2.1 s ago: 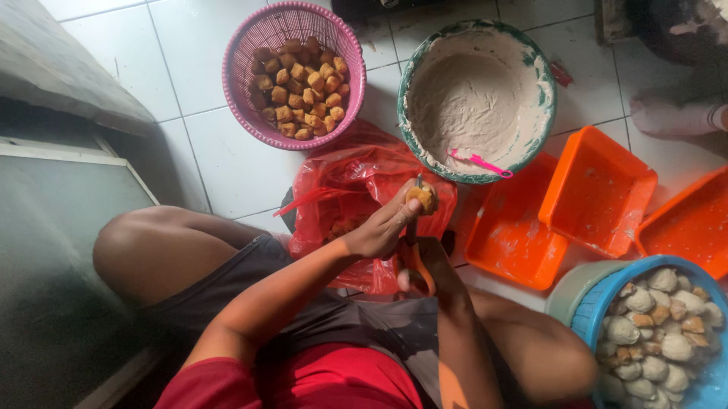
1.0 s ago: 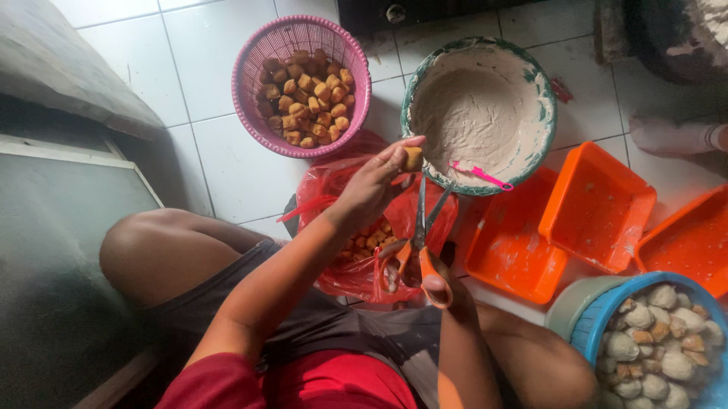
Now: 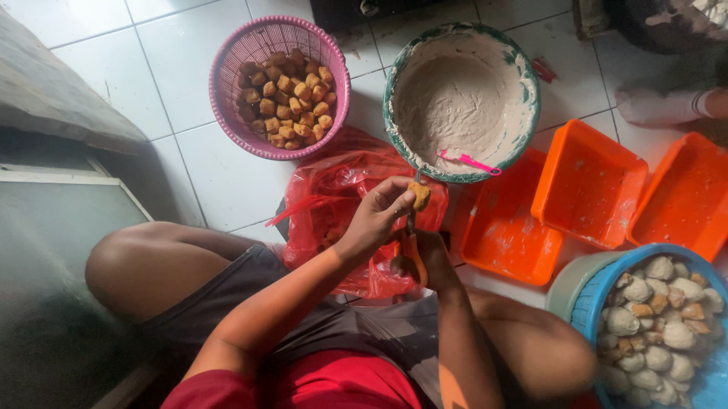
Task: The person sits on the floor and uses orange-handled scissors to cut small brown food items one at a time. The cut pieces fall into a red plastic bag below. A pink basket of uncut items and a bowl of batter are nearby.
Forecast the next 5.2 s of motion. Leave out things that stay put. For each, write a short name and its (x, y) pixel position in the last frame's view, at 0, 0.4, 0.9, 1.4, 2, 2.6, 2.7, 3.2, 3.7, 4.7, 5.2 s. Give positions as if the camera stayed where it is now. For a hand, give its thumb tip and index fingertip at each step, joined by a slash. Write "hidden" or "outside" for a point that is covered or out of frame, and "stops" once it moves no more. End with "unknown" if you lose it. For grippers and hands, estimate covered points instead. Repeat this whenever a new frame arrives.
orange-handled scissors: (412, 236) (403, 227) (435, 216) (446, 221) (419, 227) (403, 244) (403, 245) (414, 243) (413, 230) (454, 209) (399, 240)
fried tofu cube: (419, 195) (395, 180) hidden hidden hidden hidden hidden hidden hidden hidden hidden
fried tofu cube: hidden hidden hidden hidden (367, 199) (395, 163) (399, 167) (414, 205) (408, 190) hidden hidden
fried tofu cube: hidden hidden hidden hidden hidden hidden hidden hidden hidden (418, 210) (384, 157)
left hand: (413, 194)/(419, 187) (398, 187)/(401, 175) (345, 163)/(336, 148) (370, 247)/(370, 238) (373, 199)/(369, 203) (390, 161)/(402, 168) (393, 167)/(403, 173) (417, 214)/(417, 210) (392, 190)/(413, 188) (413, 213)/(407, 207) (373, 158)/(387, 162)
right hand: (396, 252)/(390, 241) (405, 227)/(386, 234) (420, 237)/(409, 228) (434, 240)/(421, 230) (406, 246)/(395, 241) (423, 290)/(374, 264) (423, 289)/(374, 265) (404, 275)/(386, 261) (397, 241)/(391, 233) (422, 216)/(419, 211) (424, 283)/(374, 269)

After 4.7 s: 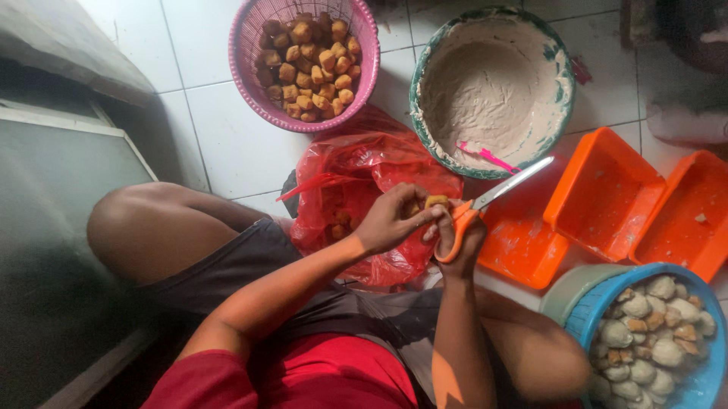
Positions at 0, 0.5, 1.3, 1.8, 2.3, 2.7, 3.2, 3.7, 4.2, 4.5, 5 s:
orange-handled scissors: (474, 207) (417, 234) (407, 223) (402, 225) (398, 238) (403, 233) (460, 226) (461, 229) (442, 231) (427, 232) (420, 246)
fried tofu cube: (437, 203) (411, 145) (411, 183) hidden hidden hidden hidden hidden hidden hidden hidden
fried tofu cube: hidden hidden hidden (373, 133) (404, 155) (411, 188) hidden hidden hidden hidden hidden
fried tofu cube: hidden hidden hidden hidden hidden hidden hidden hidden hidden (406, 163) (427, 166)
left hand: (432, 207)/(426, 199) (401, 145)/(413, 150) (405, 187)/(407, 185) (365, 134)/(369, 102) (400, 162)/(403, 129) (406, 191)/(412, 161) (378, 203)/(383, 193) (363, 235)/(359, 230) (383, 203)/(372, 212) (404, 158)/(413, 171) (420, 162)/(435, 176)
right hand: (441, 210)/(437, 205) (441, 281)/(386, 259) (388, 243)/(387, 232) (399, 263)/(375, 245) (412, 280)/(367, 255) (389, 264)/(379, 249) (445, 255)/(428, 237) (445, 258)/(429, 240) (426, 256)/(413, 244) (432, 273)/(395, 248) (435, 285)/(389, 261)

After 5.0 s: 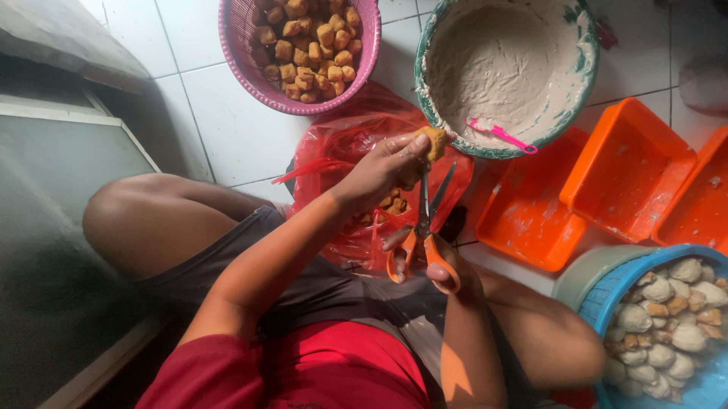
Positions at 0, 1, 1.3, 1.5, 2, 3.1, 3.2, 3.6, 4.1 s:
orange-handled scissors: (423, 229) (451, 198) (463, 196) (429, 209) (415, 231) (415, 212) (415, 210) (408, 215) (415, 226)
fried tofu cube: hidden hidden (431, 185) (409, 137) (422, 149) (409, 157) (372, 106) hidden hidden
fried tofu cube: hidden hidden hidden hidden hidden hidden hidden (392, 115) (420, 160)
left hand: (423, 138)/(440, 153) (433, 182)/(442, 164) (431, 188)/(428, 183) (404, 139)/(413, 142) (417, 157)/(424, 163) (399, 159)/(402, 163) (376, 124)/(379, 119) (388, 120)/(398, 98) (420, 166)/(425, 119)
right hand: (438, 271)/(391, 245) (422, 210)/(426, 208) (428, 208)/(436, 202) (417, 245)/(403, 220) (432, 272)/(387, 245) (395, 240)/(399, 231) (395, 237)/(396, 229) (428, 261)/(382, 236) (434, 277)/(387, 246)

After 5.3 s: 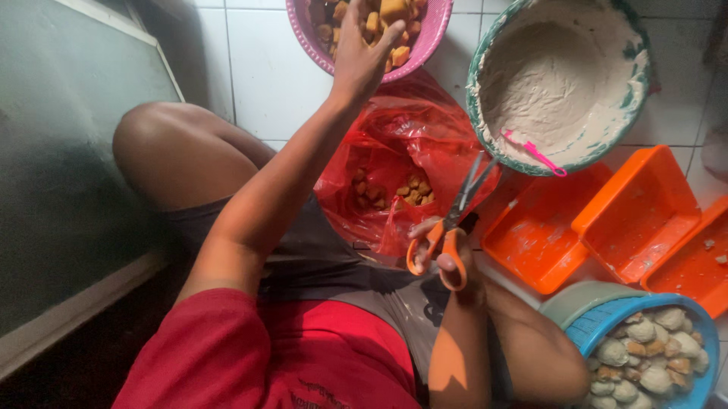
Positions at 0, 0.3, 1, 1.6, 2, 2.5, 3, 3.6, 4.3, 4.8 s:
orange-handled scissors: (450, 219) (486, 216) (479, 210) (518, 216) (520, 221) (465, 234) (460, 219) (442, 232) (438, 212) (456, 205)
fried tofu cube: hidden hidden hidden (482, 187) (510, 143) (493, 169) hidden hidden hidden hidden
fried tofu cube: hidden hidden hidden (467, 173) (482, 131) (468, 151) (470, 148) (472, 146) (462, 168) hidden
left hand: (403, 31)/(382, 2) (403, 184)/(402, 182) (381, 193)/(381, 180) (475, 178)/(481, 173) (502, 145)/(508, 134) (486, 174)/(498, 153) (411, 64)/(416, 49) (471, 156)/(482, 149) (460, 177)/(470, 170) (383, 68)/(394, 60)
right hand: (448, 264)/(416, 233) (484, 258)/(445, 222) (456, 241)/(440, 213) (477, 207)/(482, 206) (486, 252)/(472, 219) (471, 288)/(422, 242) (443, 252)/(428, 226) (442, 279)/(406, 242) (419, 224)/(421, 210) (427, 217)/(427, 213)

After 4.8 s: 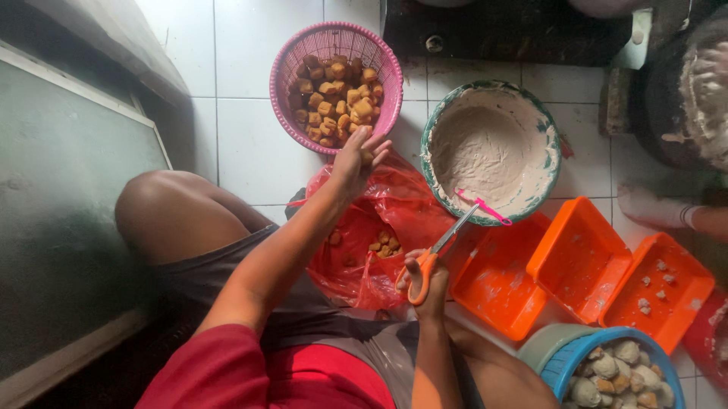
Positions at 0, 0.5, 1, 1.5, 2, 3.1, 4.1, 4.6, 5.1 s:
orange-handled scissors: (433, 251) (409, 262) (418, 265) (434, 254) (445, 252) (441, 250) (421, 279) (412, 280) (442, 256)
fried tofu cube: (365, 158) (426, 179) (436, 220) (405, 134) hidden hidden hidden hidden hidden
fried tofu cube: hidden hidden hidden hidden hidden hidden (434, 211) (430, 242) hidden
left hand: (366, 140)/(374, 134) (424, 184)/(435, 162) (435, 227)/(445, 187) (406, 151)/(400, 123) (361, 224)/(361, 215) (365, 221)/(374, 211) (433, 202)/(443, 229) (428, 252)/(433, 262) (402, 151)/(406, 152)
right hand: (409, 262)/(409, 260) (416, 303)/(380, 277) (403, 300)/(391, 275) (411, 266)/(409, 260) (422, 266)/(421, 261) (421, 263)/(416, 260) (438, 320)/(386, 299) (404, 313)/(386, 297) (418, 265)/(412, 260)

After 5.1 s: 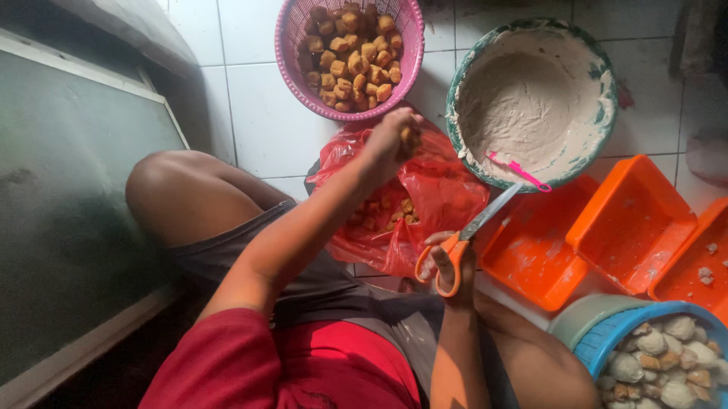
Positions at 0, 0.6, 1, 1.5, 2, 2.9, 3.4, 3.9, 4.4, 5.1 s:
orange-handled scissors: (464, 235) (500, 232) (491, 216) (448, 255) (438, 249) (443, 237) (442, 251) (441, 229) (466, 229) (448, 229)
fried tofu cube: hidden (465, 225) (453, 185) (453, 172) (449, 214) hidden hidden hidden hidden hidden
fried tofu cube: hidden (451, 212) (425, 193) (421, 176) (422, 206) (433, 140) (462, 182) (460, 198) hidden hidden
left hand: (417, 120)/(421, 121) (453, 222)/(465, 202) (449, 197)/(449, 186) (446, 185)/(451, 177) (444, 221)/(443, 210) (432, 139)/(445, 146) (463, 185)/(467, 184) (458, 206)/(463, 200) (377, 105)/(363, 86) (394, 194)/(396, 189)
right hand: (438, 248)/(432, 240) (470, 233)/(469, 225) (466, 231)/(457, 220) (470, 303)/(410, 269) (424, 284)/(413, 263) (448, 281)/(410, 252) (453, 297)/(408, 267) (422, 247)/(418, 239) (443, 242)/(437, 235) (434, 250)/(420, 237)

